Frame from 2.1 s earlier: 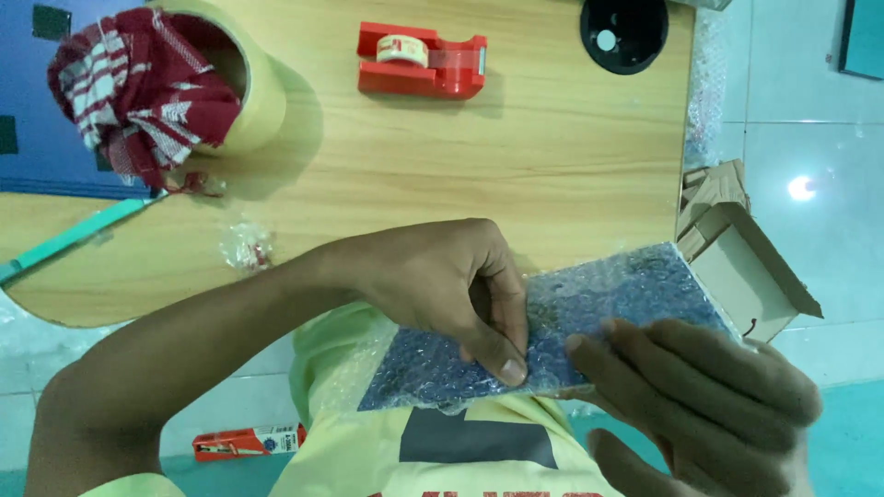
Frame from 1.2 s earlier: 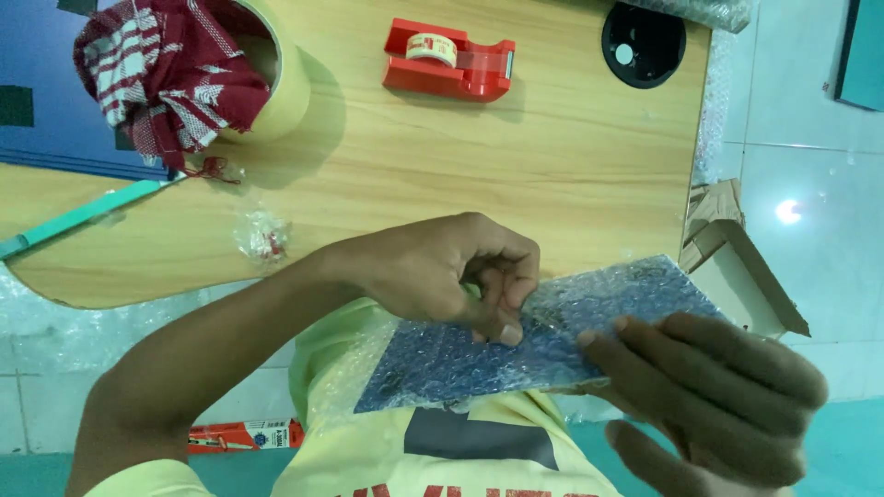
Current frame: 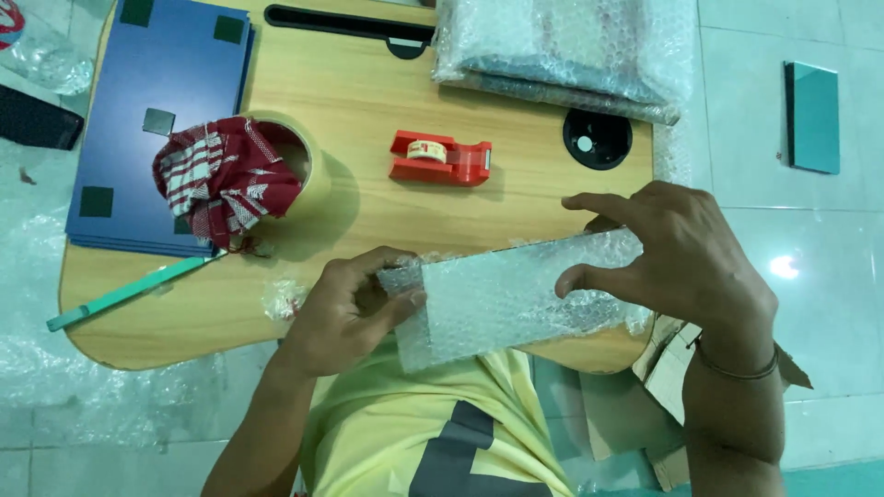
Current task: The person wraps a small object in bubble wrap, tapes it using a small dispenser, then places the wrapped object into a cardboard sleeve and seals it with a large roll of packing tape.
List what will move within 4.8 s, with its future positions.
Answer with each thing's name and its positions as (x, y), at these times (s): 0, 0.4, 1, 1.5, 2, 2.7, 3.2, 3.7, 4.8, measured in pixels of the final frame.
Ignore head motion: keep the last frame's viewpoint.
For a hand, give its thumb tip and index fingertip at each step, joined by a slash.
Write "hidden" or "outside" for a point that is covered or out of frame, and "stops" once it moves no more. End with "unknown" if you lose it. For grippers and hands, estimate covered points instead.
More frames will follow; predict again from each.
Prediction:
bubble-wrapped rectangular panel: (518, 297) (522, 299) (537, 265) (539, 264) (528, 339) (518, 360) (519, 360) (514, 355) (516, 341)
left hand: (422, 303)/(428, 274) (428, 299)/(431, 280) (438, 347)/(455, 269) (452, 279)/(462, 285) (490, 306)/(481, 308) (470, 331)/(525, 295) (500, 344)/(526, 309) (487, 314)/(510, 282) (504, 240)/(506, 228)
right hand: (559, 290)/(570, 205) (552, 275)/(582, 248) (623, 258)/(647, 253) (620, 299)/(628, 279) (608, 273)/(601, 248) (606, 340)/(583, 293) (597, 323)/(584, 300) (580, 311)/(576, 278) (555, 254)/(550, 235)

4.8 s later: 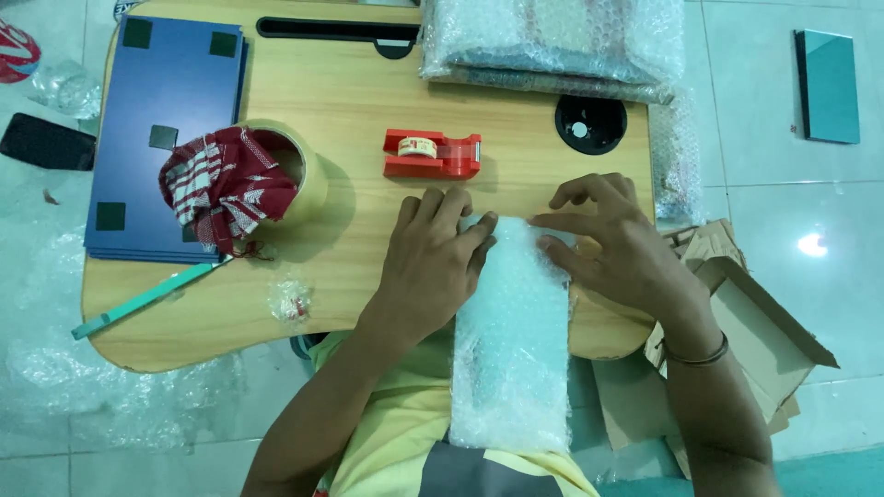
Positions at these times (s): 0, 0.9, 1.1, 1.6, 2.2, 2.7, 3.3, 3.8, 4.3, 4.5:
red tape dispenser: (431, 156) (438, 161) (477, 175) (505, 259) (506, 263) stops
left hand: (492, 232)/(494, 219) (437, 198)/(430, 108) (480, 214)/(470, 158) (494, 291)/(499, 228) (481, 288)/(498, 232) (476, 287)/(500, 231) (477, 285)/(497, 231) (474, 281)/(497, 230) (479, 288)/(494, 241) (470, 291)/(494, 238)
right hand: (546, 242)/(540, 224) (544, 252)/(516, 245) (546, 250)/(520, 246) (574, 239)/(557, 232) (537, 281)/(544, 268) (561, 267)/(558, 261) (559, 262)/(560, 270) (557, 262)/(554, 268) (594, 241)/(586, 209) (549, 240)/(537, 195)

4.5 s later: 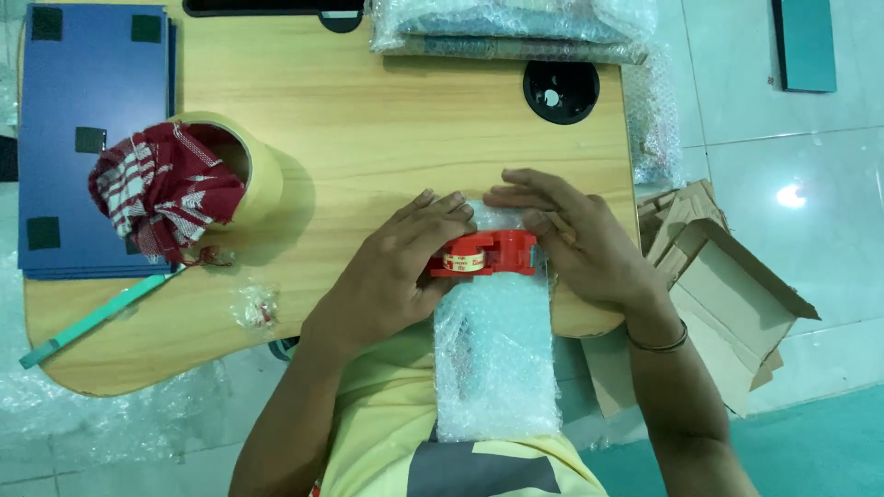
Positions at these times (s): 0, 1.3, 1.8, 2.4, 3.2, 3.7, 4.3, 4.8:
red tape dispenser: (482, 255) (397, 154) stops
left hand: (449, 283)/(470, 226) (503, 218)/(509, 209) (488, 240)/(484, 233) (454, 303)/(458, 221) (443, 292)/(454, 230) (437, 294)/(457, 241) (420, 251)/(447, 219) (432, 251)/(448, 233)
right hand: (530, 224)/(515, 176) (526, 244)/(511, 206) (512, 248)/(543, 156) (488, 254)/(474, 220) (481, 257)/(473, 197) (476, 252)/(462, 211) stops

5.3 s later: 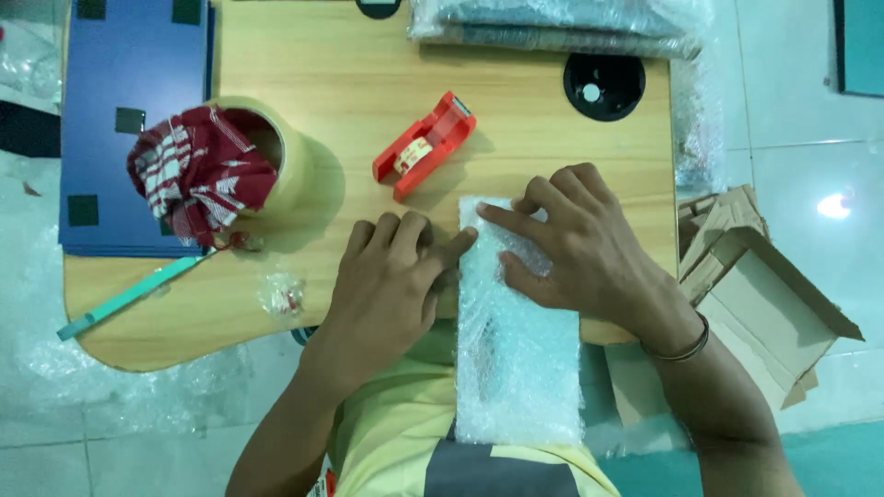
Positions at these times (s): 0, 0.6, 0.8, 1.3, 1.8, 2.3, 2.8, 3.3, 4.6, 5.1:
red tape dispenser: (424, 146) (424, 146) (424, 146) (420, 151) (430, 155) (428, 156) (430, 160) (428, 161) (414, 162) (452, 147)
left hand: (439, 276)/(470, 230) (466, 269)/(467, 230) (443, 209)/(410, 153) (430, 169)/(403, 130) (417, 174)/(412, 131) (423, 182)/(414, 129) (426, 185)/(414, 128) (425, 187)/(412, 129) (431, 195)/(392, 131) (475, 179)/(506, 156)
right hand: (501, 248)/(485, 207) (503, 252)/(488, 208) (511, 235)/(500, 199) (446, 154)/(454, 135) (498, 147)/(501, 154) (495, 146)/(502, 162) (496, 157)/(502, 164) (493, 158)/(501, 163) (522, 143)/(514, 126) (518, 197)/(496, 178)

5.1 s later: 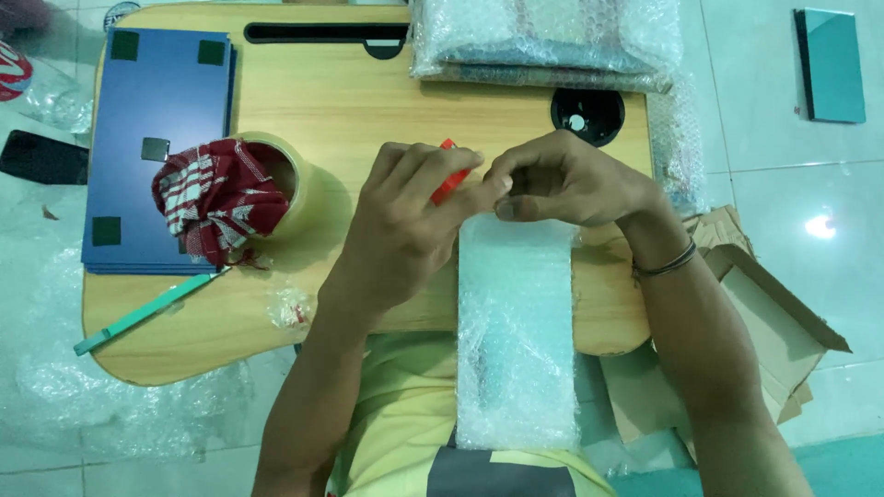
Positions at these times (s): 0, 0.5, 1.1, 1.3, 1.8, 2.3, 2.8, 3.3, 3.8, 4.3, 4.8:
left hand: (474, 200)/(501, 178) (489, 213)/(498, 203) (499, 212)/(506, 193) (539, 205)/(557, 182) (549, 242)/(568, 223) (540, 263)/(560, 256) (541, 296)/(555, 260) (540, 319)/(554, 282) (496, 324)/(506, 308) (487, 329)/(489, 312) (453, 371)/(446, 353)
right hand: (514, 216)/(493, 200) (516, 226)/(496, 216) (594, 245)/(595, 178) (568, 265)/(570, 217) (568, 262)/(567, 230) (574, 258)/(561, 230) (558, 262)/(560, 228) (553, 264)/(559, 227) (557, 266)/(538, 249) (557, 266)/(540, 245) (562, 252)/(561, 214)

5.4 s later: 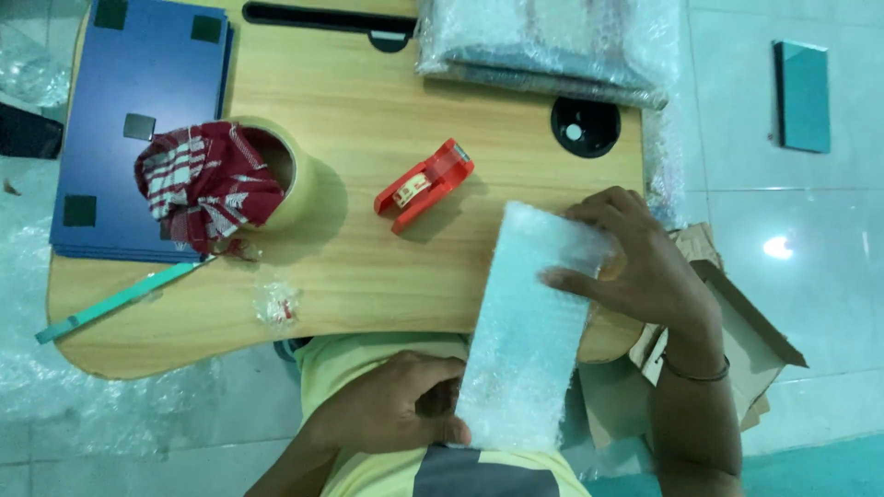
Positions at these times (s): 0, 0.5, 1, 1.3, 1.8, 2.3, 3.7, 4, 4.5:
bubble-wrapped rectangular panel: (529, 329) (583, 294) (550, 264) (548, 258) (553, 239) (517, 216) (512, 251) stops
left hand: (474, 440)/(469, 406) (492, 430)/(506, 347) (450, 332)/(444, 272) (426, 296)/(420, 240) (440, 258)/(426, 199) (456, 253)/(414, 155) (478, 309)/(454, 209) (505, 335)/(476, 218) (633, 375)/(651, 302)
right hand: (548, 284)/(565, 222) (655, 272)/(705, 205) (710, 233)/(671, 197) (701, 255)/(682, 214) (688, 281)/(679, 225) (632, 261)/(629, 209) (551, 308)/(591, 245) (536, 298)/(583, 223) (620, 361)/(677, 334)

